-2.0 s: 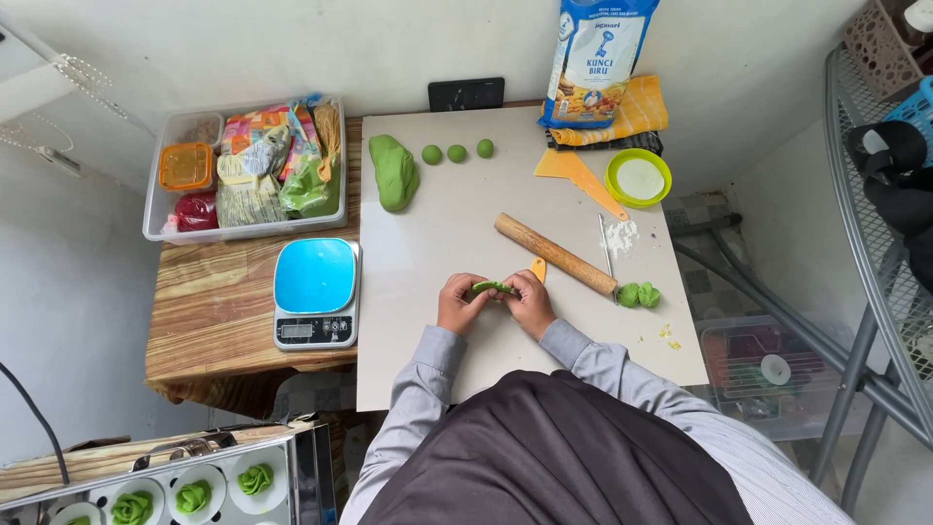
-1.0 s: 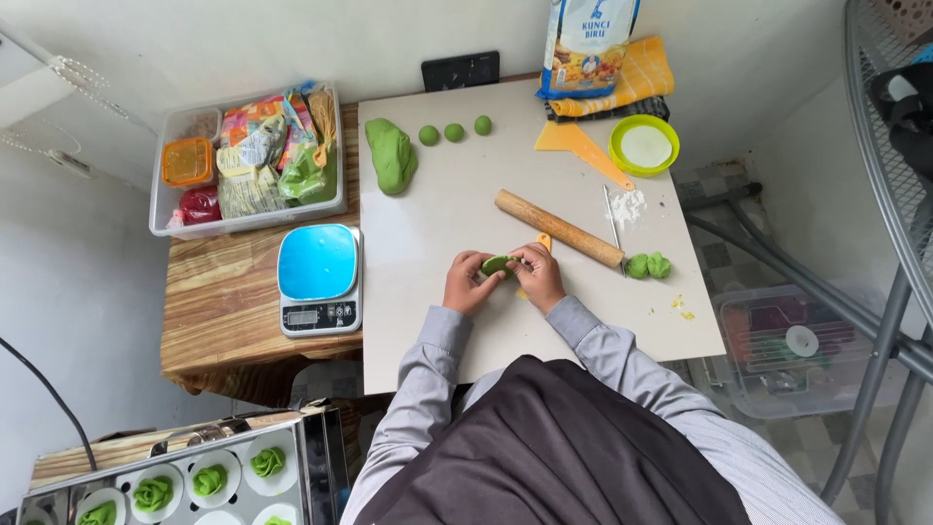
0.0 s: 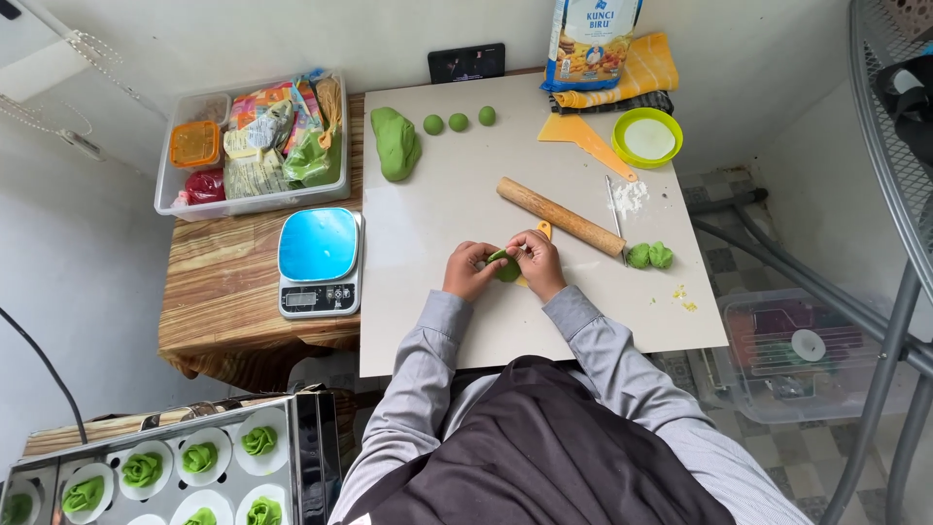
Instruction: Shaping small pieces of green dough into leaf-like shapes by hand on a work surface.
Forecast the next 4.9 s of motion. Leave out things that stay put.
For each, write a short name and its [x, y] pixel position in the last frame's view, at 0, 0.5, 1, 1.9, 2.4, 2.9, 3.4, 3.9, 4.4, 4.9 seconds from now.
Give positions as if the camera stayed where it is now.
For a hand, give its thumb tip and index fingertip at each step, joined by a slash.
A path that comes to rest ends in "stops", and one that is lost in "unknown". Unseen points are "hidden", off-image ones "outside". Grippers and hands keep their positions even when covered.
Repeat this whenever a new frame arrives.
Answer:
flattened green dough disc: [504, 265] [507, 263] [494, 240] [500, 251] [500, 254] [496, 258] [494, 245] [505, 242] stops
left hand: [506, 260]/[500, 253] [507, 263]/[503, 247] [487, 244]/[487, 237] [503, 253]/[500, 247] [502, 260]/[500, 257] [504, 265]/[505, 250] [491, 245]/[495, 240] [500, 251]/[495, 234] [503, 257]/[498, 243] [502, 256]/[495, 246]
right hand: [505, 246]/[508, 247] [504, 246]/[507, 244] [500, 245]/[509, 224] [505, 246]/[507, 240] [498, 255]/[501, 235] [498, 254]/[501, 251] [500, 249]/[506, 250] [516, 240]/[516, 241] [507, 248]/[514, 240] [505, 248]/[507, 245]

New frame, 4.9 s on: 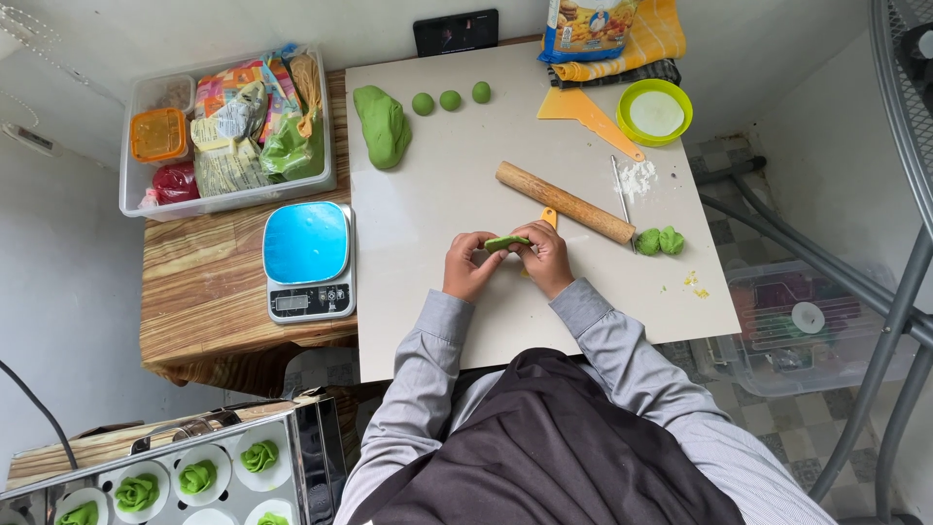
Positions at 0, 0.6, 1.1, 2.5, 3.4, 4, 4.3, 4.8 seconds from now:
flattened green dough disc: [506, 244] [472, 228] [470, 228] [492, 243] [496, 250] [492, 243] [500, 247] [504, 247]
small orange plastic scraper: [548, 220] [548, 220] [542, 252] [581, 202] stops
left hand: [505, 251]/[497, 240] [472, 233]/[467, 228] [471, 230]/[459, 216] [498, 243]/[497, 241] [504, 250]/[498, 239] [489, 241]/[484, 234] [490, 241]/[492, 240] [491, 241]/[495, 238]
right hand: [508, 244]/[510, 239] [520, 248]/[511, 242] [543, 263]/[544, 250] [500, 245]/[506, 249] [506, 241]/[509, 240] stops

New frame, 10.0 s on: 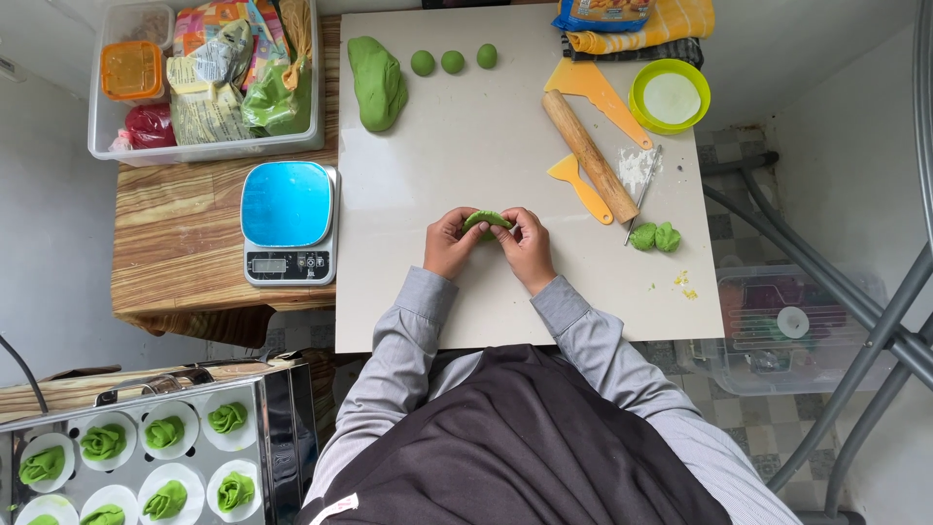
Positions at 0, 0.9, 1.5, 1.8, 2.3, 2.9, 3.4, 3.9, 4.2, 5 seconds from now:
left hand: [485, 224]/[483, 216] [490, 224]/[486, 214] [491, 221]/[488, 212] [491, 218]/[488, 210] [494, 215]/[490, 206] [493, 218]/[491, 209] [497, 224]/[493, 218] [494, 230]/[492, 223] [497, 241]/[488, 219] [490, 226]/[484, 227]

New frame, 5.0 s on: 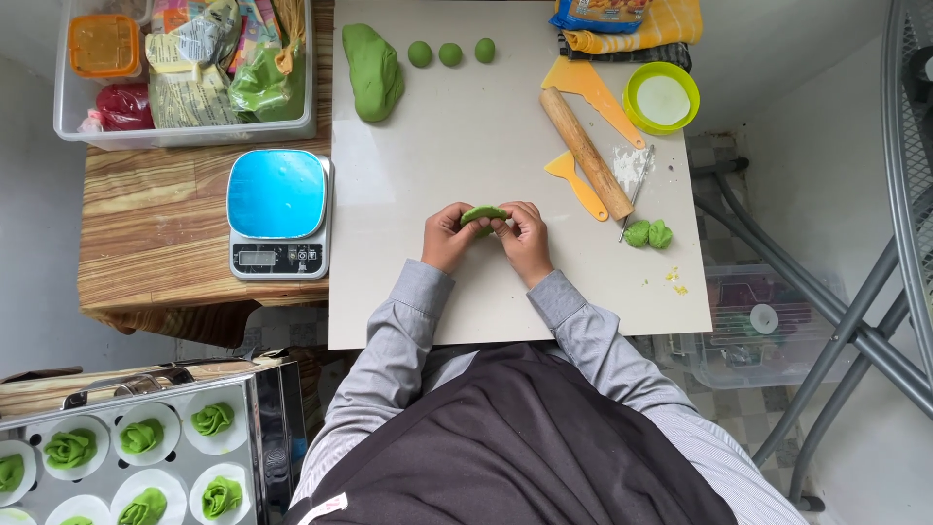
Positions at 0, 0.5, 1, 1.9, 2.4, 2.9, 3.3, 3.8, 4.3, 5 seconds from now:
left hand: [488, 219]/[482, 220] [492, 224]/[485, 211] [491, 220]/[485, 221] [489, 219]/[485, 209] [485, 219]/[481, 214] [483, 214]/[487, 207] [497, 226]/[491, 200] [483, 215]/[488, 203] [484, 218]/[484, 221] [489, 220]/[487, 220]
right hand: [492, 219]/[494, 218] [495, 218]/[497, 210] [498, 216]/[497, 206] [497, 218]/[498, 217] [495, 221]/[496, 222] [495, 219]/[498, 217] [505, 210]/[501, 202] [496, 214]/[497, 200] [497, 224]/[500, 199] [493, 219]/[495, 213]

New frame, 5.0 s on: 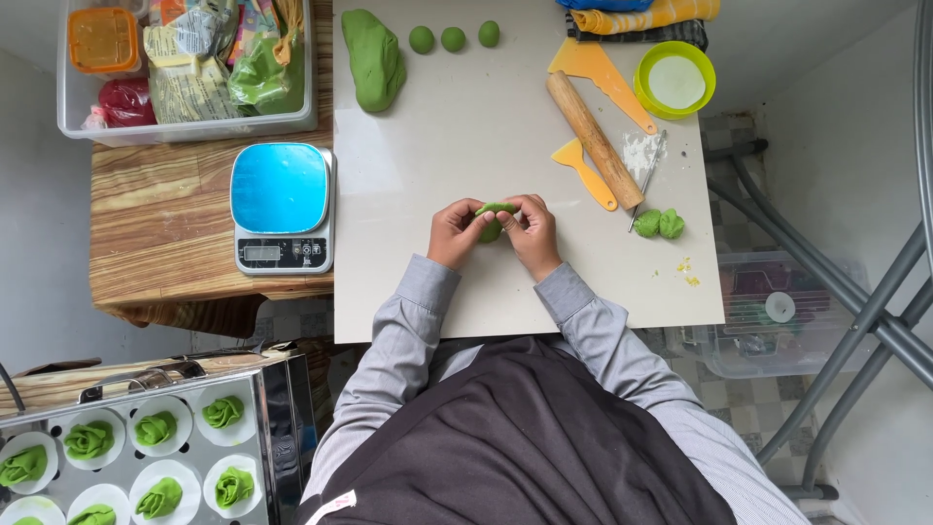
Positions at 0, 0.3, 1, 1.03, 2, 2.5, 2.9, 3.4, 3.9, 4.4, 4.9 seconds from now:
left hand: [494, 212]/[492, 212] [492, 209]/[494, 207] [486, 208]/[485, 189] [485, 210]/[481, 186] [467, 215]/[474, 194] [494, 237]/[495, 211] [495, 236]/[494, 211] [499, 238]/[501, 203] [500, 237]/[500, 203] [498, 238]/[496, 200] [495, 242]/[493, 199]
right hand: [498, 213]/[500, 205] [498, 214]/[502, 215] [502, 208]/[504, 208] [505, 206]/[505, 201] [524, 198]/[520, 185] [502, 215]/[495, 202] [503, 236]/[500, 225] [507, 231]/[502, 221] [504, 230]/[502, 214] [507, 229]/[505, 209] [504, 230]/[502, 207]

